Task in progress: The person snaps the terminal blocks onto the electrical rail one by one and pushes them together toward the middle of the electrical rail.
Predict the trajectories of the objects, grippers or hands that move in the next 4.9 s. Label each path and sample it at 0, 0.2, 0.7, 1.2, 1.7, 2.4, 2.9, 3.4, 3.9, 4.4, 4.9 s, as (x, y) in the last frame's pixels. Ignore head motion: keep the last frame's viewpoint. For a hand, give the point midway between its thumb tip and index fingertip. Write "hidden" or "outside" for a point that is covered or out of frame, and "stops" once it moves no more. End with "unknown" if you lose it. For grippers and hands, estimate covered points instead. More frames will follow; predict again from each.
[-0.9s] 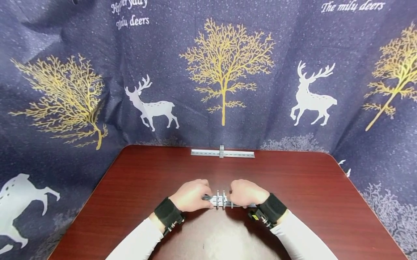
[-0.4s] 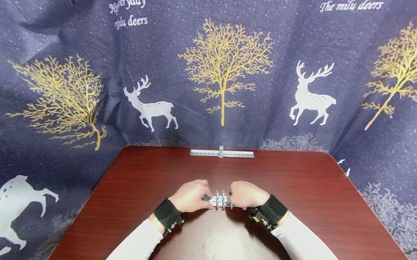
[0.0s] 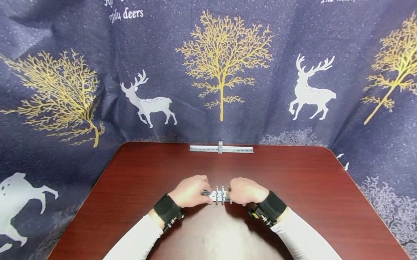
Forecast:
gray terminal block: (230, 196) (231, 195) (230, 194) (230, 194) (228, 194) (222, 195) stops
left hand: (209, 201) (210, 201) (211, 198) (213, 199) (214, 200) (216, 201) (215, 201) (215, 202) (208, 201) (201, 201) (187, 199)
right hand: (230, 198) (231, 197) (240, 190) (237, 199) (234, 200) (227, 201) (224, 201) (224, 202) (232, 200) (240, 195) (251, 199)

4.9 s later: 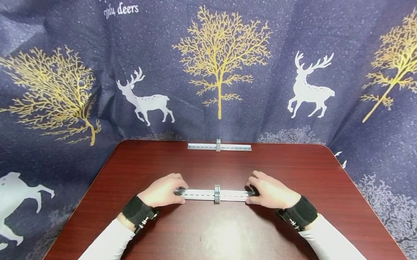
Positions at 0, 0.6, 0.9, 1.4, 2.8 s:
gray terminal block: (216, 194) (215, 194) (215, 194) (218, 186) hidden
gray terminal block: (217, 194) (217, 194) (217, 194) (219, 186) hidden
gray terminal block: (219, 194) (219, 194) (219, 194) (221, 186) hidden

